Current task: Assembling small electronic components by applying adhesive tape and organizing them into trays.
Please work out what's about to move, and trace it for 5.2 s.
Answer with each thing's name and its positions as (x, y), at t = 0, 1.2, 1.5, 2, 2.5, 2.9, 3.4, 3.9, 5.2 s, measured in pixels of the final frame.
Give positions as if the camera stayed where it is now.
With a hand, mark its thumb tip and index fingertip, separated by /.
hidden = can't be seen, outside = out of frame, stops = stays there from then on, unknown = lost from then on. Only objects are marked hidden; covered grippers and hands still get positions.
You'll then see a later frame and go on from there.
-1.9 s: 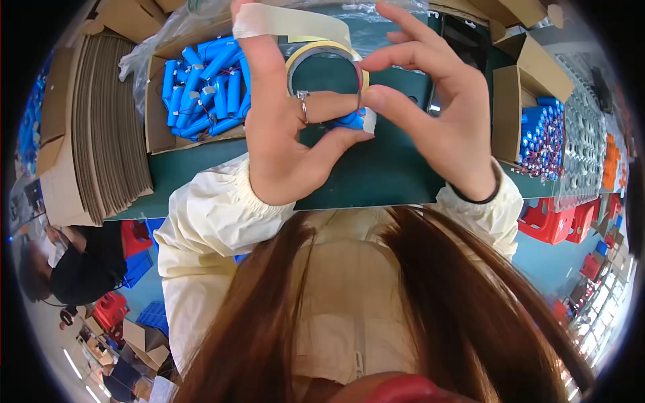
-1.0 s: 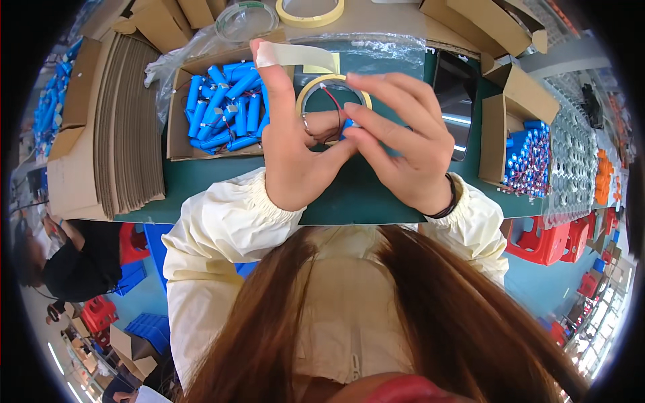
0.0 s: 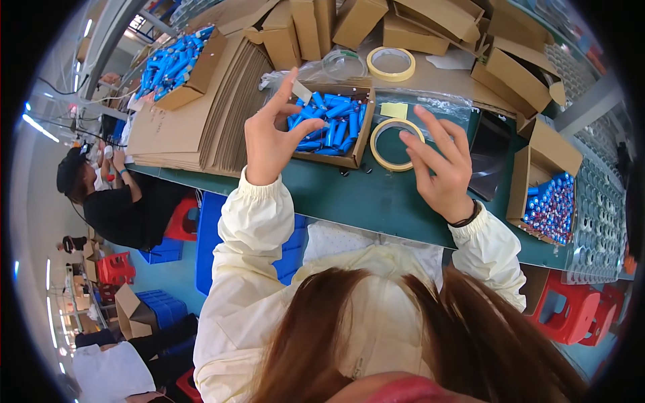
masking tape strip: (301, 92) (410, 159) (402, 175) (417, 155) (421, 156) (420, 156) (416, 167) hidden (407, 166)
left hand: (320, 126)/(295, 78) (423, 160)/(428, 136) (420, 164)/(424, 137) (419, 165)/(420, 95) (421, 155)/(420, 155) (419, 155)/(418, 157) (408, 167)/(412, 164) (398, 151)/(398, 147) (414, 170)/(417, 146)
right hand: (415, 150)/(405, 135) (438, 130)/(431, 119) (434, 130)/(428, 123) (427, 150)/(430, 156) (426, 149)/(428, 161) (427, 150)/(419, 163) (425, 156)/(403, 169) (453, 138)/(449, 156) (542, 189)/(540, 143)

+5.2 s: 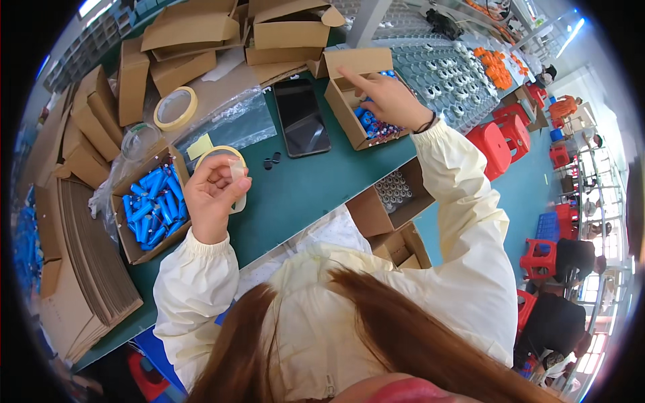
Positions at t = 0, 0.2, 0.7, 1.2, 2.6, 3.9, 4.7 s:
masking tape strip: (238, 183) (239, 183) (242, 153) (237, 128) (190, 136) (175, 148) (198, 135)
blue battery with wires: hidden hidden (360, 93) (286, 182) (251, 192) (237, 187) (245, 179)
small piece of masking tape: (341, 69) (320, 74) (340, 40) (267, 94) (272, 182) (269, 173) (260, 188)
left hand: (246, 181)/(233, 161) (247, 181)/(233, 158) (240, 174)/(229, 132) (274, 200)/(217, 123) (260, 197)/(167, 144) (247, 194)/(155, 163) (255, 187)/(179, 137)
right hand: (370, 100)/(341, 68) (367, 98)/(323, 71) (371, 91)/(336, 46) (305, 175)/(264, 93) (275, 182)/(277, 179) (272, 175)/(276, 173) (262, 184)/(262, 185)

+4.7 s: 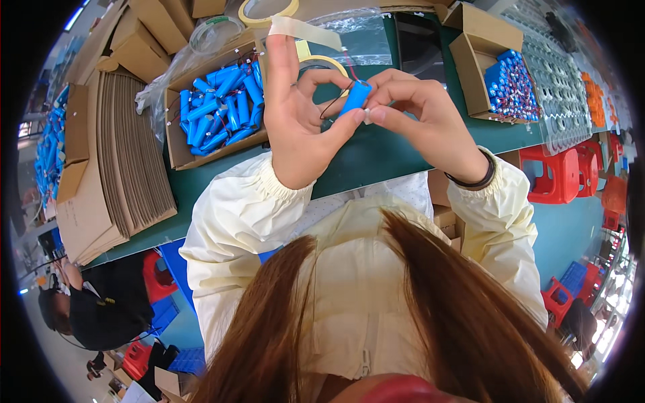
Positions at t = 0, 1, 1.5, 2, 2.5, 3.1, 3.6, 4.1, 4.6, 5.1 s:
masking tape strip: (306, 31) (302, 38) (288, 31) (294, 34) (349, 36) (351, 45) (348, 45) (347, 45) (347, 42) (344, 39)
blue battery with wires: (355, 101) (334, 100) (323, 89) (327, 90) (374, 139) (376, 147) (373, 146) (377, 146) (371, 143) (372, 130)
small piece of masking tape: (367, 117) (357, 104) (351, 97) (356, 102) (407, 134) (391, 145) (390, 142) (392, 139) (380, 145) (378, 127)
left hand: (363, 114)/(277, 29) (340, 101)/(279, 30) (339, 102)/(252, 28) (342, 103)/(259, 31) (368, 109)/(232, 31) (386, 107)/outside (387, 114)/outside (391, 127)/(322, 10) (379, 142)/(321, 26) (377, 133)/(270, 42)
right hand: (371, 113)/(369, 114) (359, 107)/(351, 100) (364, 112)/(355, 88) (365, 107)/(364, 103) (419, 136)/(422, 135) (404, 145)/(411, 141) (407, 133)/(409, 130) (408, 132)/(406, 128) (392, 133)/(388, 117) (396, 117)/(395, 99)

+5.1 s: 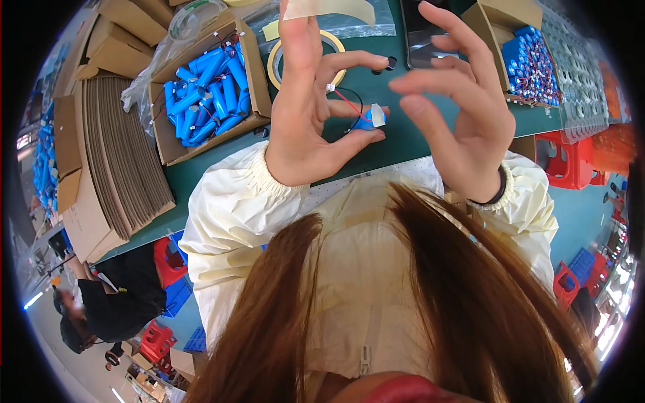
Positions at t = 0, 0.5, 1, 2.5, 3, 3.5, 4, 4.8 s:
masking tape strip: (330, 7) (336, 5) (334, 10) (241, 42) (329, 50) (337, 69) (355, 59) (320, 69)
blue battery with wires: (370, 119) (365, 113) (362, 108) hidden hidden hidden hidden hidden
small piece of masking tape: (378, 115) (371, 112) (367, 101) hidden hidden hidden hidden hidden
left hand: (380, 117)/(225, 26) (384, 101)/outside (372, 116)/(297, 4) (240, 70)/(207, 17) (340, 49)/outside (340, 60)/outside (348, 57)/(324, 14) (342, 82)/(342, 79)
right hand: (401, 99)/(400, 78) (368, 123)/(363, 102) (374, 116)/(370, 110) (354, 28)/(340, 5) outside (344, 53)/(344, 47) (384, 75)/(375, 69) (395, 62)/(378, 70)

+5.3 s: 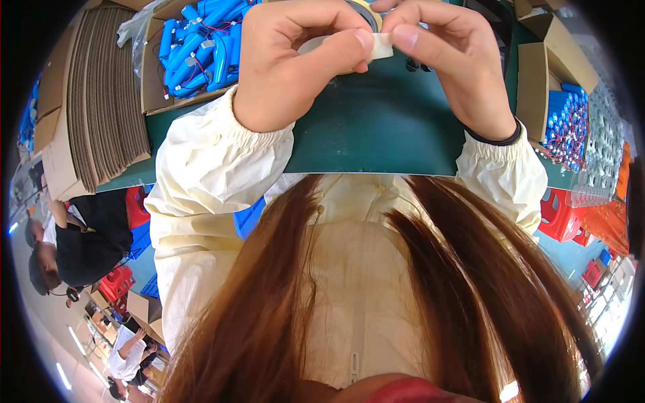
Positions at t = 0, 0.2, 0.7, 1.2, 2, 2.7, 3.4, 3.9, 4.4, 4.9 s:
masking tape strip: (363, 46) (362, 39) (356, 57) (372, 67) (366, 54) (366, 37) (378, 56) (385, 59) outside outside
blue battery with wires: hidden hidden hidden hidden hidden hidden hidden (560, 89) (453, 117) (415, 114)
small piece of masking tape: hidden hidden hidden hidden hidden hidden (582, 54) hidden (557, 36) (488, 133)
left hand: (344, 69)/(357, 69) (332, 55)/(348, 64) (372, 58)/(369, 67) (367, 60)/(383, 42) (366, 36)/(377, 53) (371, 41)/(382, 31) (377, 63)/(400, 36) (381, 73)/(404, 37) (414, 127)/outside (404, 123)/outside
right hand: (439, 71)/(406, 62) outside (417, 83)/(421, 74) (412, 75)/(420, 78) (384, 34)/(393, 31) unknown

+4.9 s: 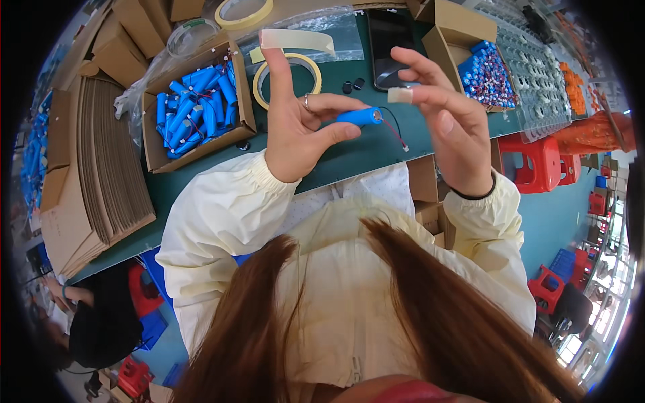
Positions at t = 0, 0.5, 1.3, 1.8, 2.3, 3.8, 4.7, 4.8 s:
masking tape strip: (298, 39) (300, 40) (307, 42) (320, 50) (322, 54) (292, 44) (153, 105) (156, 106)
blue battery with wires: (359, 118) (360, 117) (361, 120) (357, 120) (362, 133) (345, 100) hidden hidden
small piece of masking tape: (400, 96) (388, 116) (381, 119) (381, 117) (382, 134) (362, 90) hidden hidden
left hand: (354, 127)/(263, 50) (356, 127)/(263, 50) (360, 131)/(272, 49) (350, 130)/(275, 40) (350, 139)/(276, 52) (340, 107)/(256, 48) (191, 116)/(132, 103) (192, 117)/(135, 104)
right hand: (439, 120)/(404, 95) (412, 121)/(392, 115) (398, 127)/(388, 114) (387, 123)/(390, 107) (386, 132)/(370, 125) (364, 99)/(361, 80) (521, 386)/outside (523, 386)/outside

